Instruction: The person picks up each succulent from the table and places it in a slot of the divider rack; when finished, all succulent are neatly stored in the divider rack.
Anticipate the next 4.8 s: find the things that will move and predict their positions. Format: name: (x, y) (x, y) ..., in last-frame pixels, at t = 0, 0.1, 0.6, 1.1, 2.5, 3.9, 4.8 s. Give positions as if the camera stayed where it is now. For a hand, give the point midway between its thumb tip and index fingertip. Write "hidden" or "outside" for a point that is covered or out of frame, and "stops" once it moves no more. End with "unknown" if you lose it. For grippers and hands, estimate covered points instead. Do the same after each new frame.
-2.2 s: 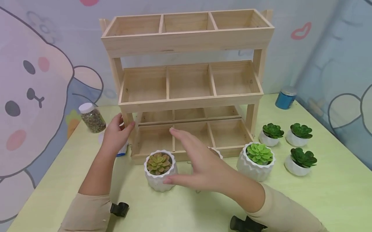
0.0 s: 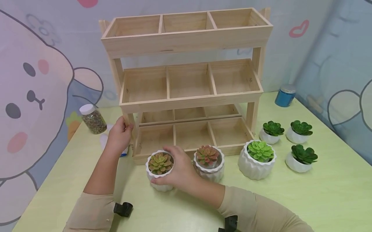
olive-yellow succulent in white scalloped pot: (161, 169) (161, 170) (153, 161) (138, 142) (151, 133) (152, 137) (154, 138)
right hand: (158, 161) (157, 161) (149, 153) (137, 133) (151, 127) (151, 128) (195, 149)

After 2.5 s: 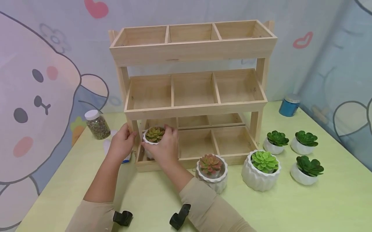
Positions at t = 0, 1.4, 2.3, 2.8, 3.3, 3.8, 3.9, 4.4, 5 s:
reddish succulent in white pot with twine: (212, 171) (212, 171) (212, 171) (210, 172) (211, 172) (211, 173) (211, 172) (210, 164) (197, 142)
right hand: (154, 133) (154, 135) (198, 157) (208, 166) (207, 166) (206, 165) (206, 165) (205, 158) (193, 136)

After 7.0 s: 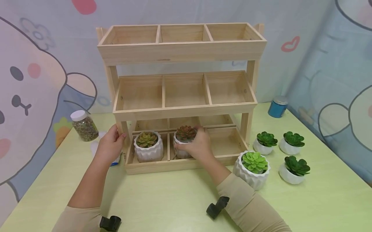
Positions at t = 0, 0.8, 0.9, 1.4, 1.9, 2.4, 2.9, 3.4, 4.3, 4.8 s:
light green succulent in white ribbed pot: (252, 169) (252, 169) (252, 169) (252, 169) (252, 169) (252, 169) (253, 170) (253, 170) (251, 166) (238, 148)
right hand: (183, 135) (183, 135) (184, 134) (192, 144) (223, 151) (246, 156) (247, 162) (247, 162) (244, 158) (233, 143)

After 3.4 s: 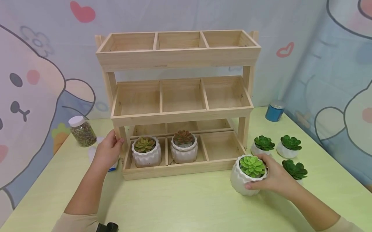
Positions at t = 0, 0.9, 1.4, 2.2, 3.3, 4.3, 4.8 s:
light green succulent in white ribbed pot: (249, 173) (247, 169) (235, 152) (224, 136) (219, 141) stops
right hand: (244, 165) (242, 162) (230, 147) (221, 131) (215, 137) (218, 138) (226, 136)

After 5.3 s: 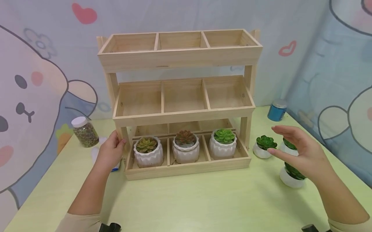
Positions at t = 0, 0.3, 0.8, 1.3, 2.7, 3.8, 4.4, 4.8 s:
dark green succulent in small white pot: (293, 175) (293, 175) (293, 175) (295, 174) (285, 168) (225, 166) (191, 172) (169, 171)
right hand: (265, 138) (284, 144) (290, 161) (288, 167) (278, 164) (221, 165) (189, 172) (170, 171)

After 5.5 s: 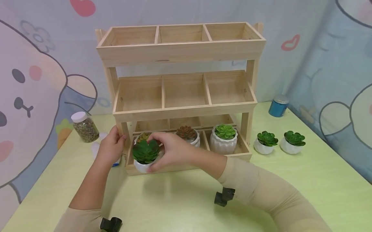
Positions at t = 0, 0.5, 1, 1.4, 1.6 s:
dark green succulent in small white pot: (146, 156) (137, 129) (136, 101) (136, 90) (136, 94)
right hand: (149, 156) (140, 132) (138, 105) (139, 94) (139, 97)

